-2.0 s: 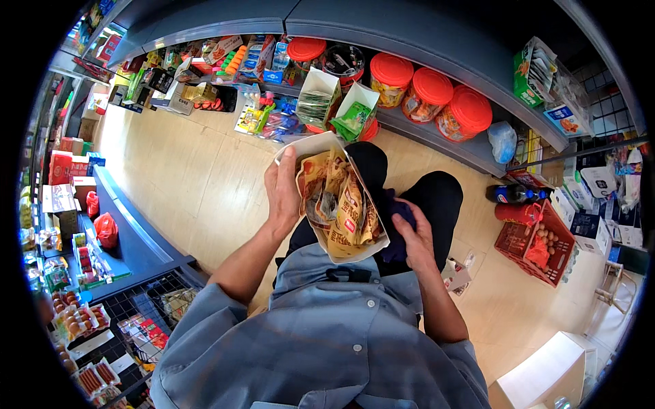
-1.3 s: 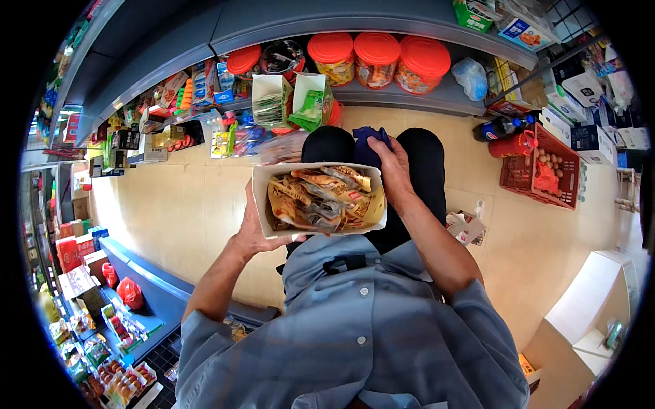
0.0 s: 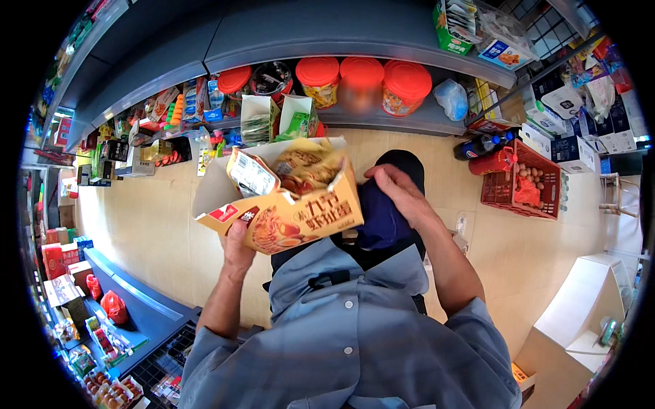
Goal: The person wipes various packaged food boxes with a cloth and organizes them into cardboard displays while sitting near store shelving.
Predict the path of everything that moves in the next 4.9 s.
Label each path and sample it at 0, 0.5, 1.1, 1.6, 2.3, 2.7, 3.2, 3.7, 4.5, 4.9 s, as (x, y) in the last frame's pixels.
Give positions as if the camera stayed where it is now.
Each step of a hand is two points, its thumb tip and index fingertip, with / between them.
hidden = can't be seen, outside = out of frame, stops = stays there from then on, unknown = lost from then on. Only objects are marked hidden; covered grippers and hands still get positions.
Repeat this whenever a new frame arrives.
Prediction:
yellow snack display box: (281, 196) (314, 137) outside (399, 4) (426, 33) stops
dark purple cloth: (379, 215) (376, 225) (394, 73) (449, 199) (453, 205) (339, 155) (307, 170) (285, 177) (360, 213) (371, 244)
white and dark red display box: (460, 243) (460, 243) (460, 243) (460, 243) (460, 243) (460, 243) (449, 244) (438, 252) (471, 218) (429, 184)
left hand: (234, 226)/(246, 201) (261, 123)/(268, 118) outside outside (408, 40)/(390, 19) (332, 120)/(339, 123) (286, 128)/(301, 134) (259, 135)/(281, 141) (369, 194)/(374, 186) (396, 219)/(380, 173)
right hand: (371, 174)/(363, 175) (362, 204)/(363, 158) (381, 54)/(407, 41) (463, 187)/(467, 177) (474, 192)/(471, 188) (390, 195)/(402, 170) (444, 254)/(459, 256) (440, 255)/(441, 260) (485, 231)/(479, 230) (454, 181)/(456, 184)

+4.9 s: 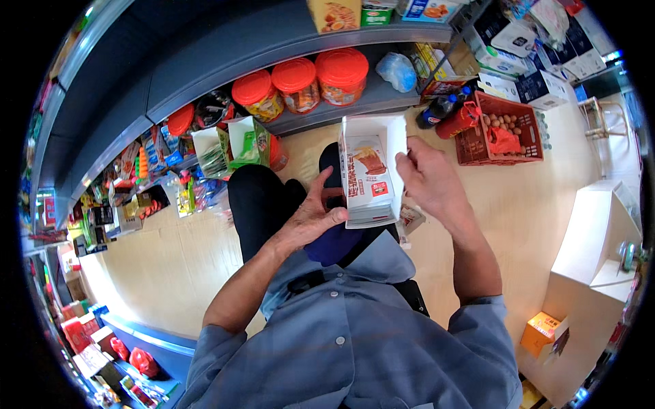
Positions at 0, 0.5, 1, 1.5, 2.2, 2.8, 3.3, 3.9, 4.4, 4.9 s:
dark purple cloth: (333, 243) (333, 243) (333, 243) (333, 243) (353, 248) (384, 227) (374, 203) (409, 194) (381, 150) (360, 179)
white and dark red display box: (372, 170) (357, 176) (352, 169) (353, 169) (354, 159) (371, 182) (360, 170) (348, 182) (336, 190) (338, 221)
left hand: (348, 215)/(331, 170) (360, 213)/(337, 179) (354, 212)/(332, 179) (350, 207)/(334, 183) (354, 199)/(325, 167) (379, 230)/(344, 180) (366, 217)/(339, 178) (326, 204)/(337, 200) (319, 203)/(322, 203) (319, 221)/(324, 218)
right hand: (401, 159)/(407, 160) (373, 183)/(371, 163) (367, 177)/(362, 167) (361, 192)/(354, 172) (364, 255)/(372, 218) (374, 196)/(371, 169) (368, 197)/(372, 176) (413, 197)/(413, 171) (387, 130)/(386, 126) (363, 180)/(363, 167)

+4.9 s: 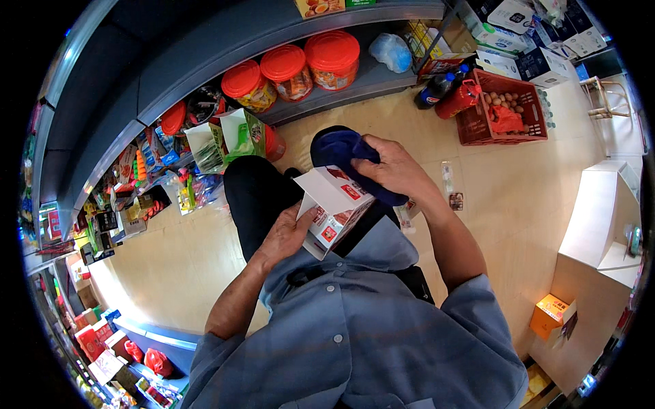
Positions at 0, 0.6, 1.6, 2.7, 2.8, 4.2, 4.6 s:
dark purple cloth: (353, 164) (329, 189) (352, 211) (331, 204) (331, 204) (324, 218) (330, 235)
white and dark red display box: (333, 210) (289, 166) (295, 154) (294, 128) (294, 128) (271, 155) (272, 165)
left hand: (315, 210)/(321, 206) (287, 189)/(293, 181) (216, 161)/(249, 149) (276, 184)/(279, 158) (276, 184)/(279, 158) (271, 200)/(265, 177) (275, 220)/(270, 186)
right hand: (357, 165)/(357, 151) (333, 239)/(327, 214) (344, 178)/(340, 135) (338, 158)/(333, 138) (338, 158)/(332, 138) (314, 180)/(309, 155) (322, 197)/(317, 167)

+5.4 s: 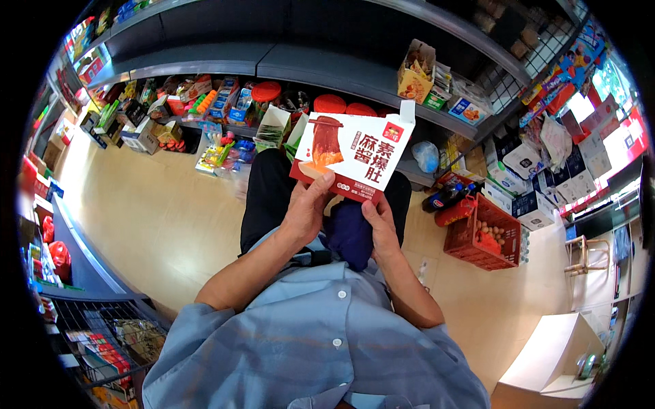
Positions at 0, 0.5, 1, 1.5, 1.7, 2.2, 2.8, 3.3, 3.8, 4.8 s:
dark purple cloth: (350, 233) (440, 173) (382, 182) (390, 180) (386, 182) (386, 200) (339, 206) (342, 197) (348, 214) (359, 210)
white and dark red display box: (351, 153) (320, 142) (315, 144) (330, 153) (326, 153) (335, 160) (293, 180) (274, 226) (283, 217) (317, 155)
left hand: (325, 172)/(332, 159) (296, 166)/(303, 150) (292, 169)/(300, 153) (294, 173)/(309, 162) (293, 173)/(310, 164) (297, 179)/(314, 168) (255, 167)/(301, 162) (262, 201)/(308, 221) (274, 197)/(320, 218) (279, 187)/(271, 154)
right hand: (363, 201)/(361, 184) (474, 161)/(453, 147) (403, 159)/(383, 144) (398, 153)/(376, 142) (393, 150)/(371, 141) (389, 157)/(368, 147) (336, 201)/(342, 175) (341, 156)/(326, 149) (359, 181)/(331, 183) (358, 186)/(371, 163)

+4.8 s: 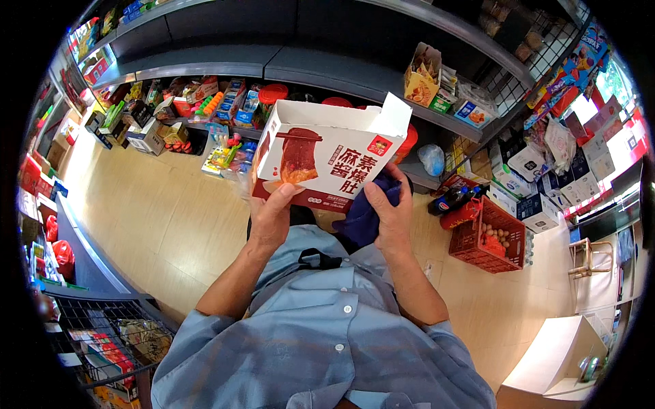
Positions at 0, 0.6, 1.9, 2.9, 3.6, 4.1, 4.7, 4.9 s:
dark purple cloth: (368, 210) (408, 187) (338, 197) (388, 161) (338, 199) (340, 202) (330, 225) (331, 227)
white and dark red display box: (327, 155) (321, 175) (325, 167) (323, 172) (327, 141) (350, 71) (385, 67) (395, 70)
left hand: (290, 186)/(282, 154) (302, 209)/(271, 178) (312, 221)/(279, 187) (301, 216)/(305, 190) (327, 187)/(313, 164) (351, 99)/(340, 89) (391, 96)/(367, 81) (400, 89)/(375, 72)
right hand: (368, 186)/(381, 164) (367, 188)/(397, 168) (308, 212)/(318, 196) (384, 150)/(385, 133) (365, 165)/(355, 160) (350, 179)/(340, 178) (334, 208)/(327, 208) (333, 212)/(327, 210)

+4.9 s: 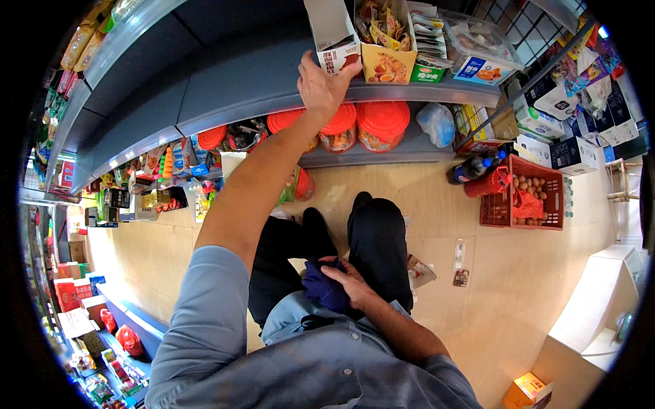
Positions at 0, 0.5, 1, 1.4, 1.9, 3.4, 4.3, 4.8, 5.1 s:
dark purple cloth: (326, 285) (322, 287) (327, 262) (320, 264) (322, 262) (317, 218) (291, 258) (320, 284) (337, 287)
white and dark red display box: (335, 39) (337, 48) (336, 39) (333, 44) (330, 42) (333, 55) stops
white and orange display box with pale packets: (420, 272) (420, 272) (420, 272) (420, 272) (420, 272) (420, 272) (408, 277) (455, 249) (425, 249)
left hand: (354, 65)/(308, 54) (332, 45)/(313, 43) (328, 81)/(325, 74) (328, 46)/(324, 40) (325, 50)/(326, 46) (316, 232)/(302, 204) (273, 231)/(291, 235) (318, 255)/(329, 247) (320, 242)/(357, 243)
right hand: (323, 269)/(318, 263) (321, 269)/(317, 264) (324, 244)/(321, 237) (312, 248)/(308, 244) (314, 243)/(309, 242) (325, 223)/(318, 201) (424, 277)/(426, 277) (479, 250)/(480, 245) (477, 229)/(473, 228)

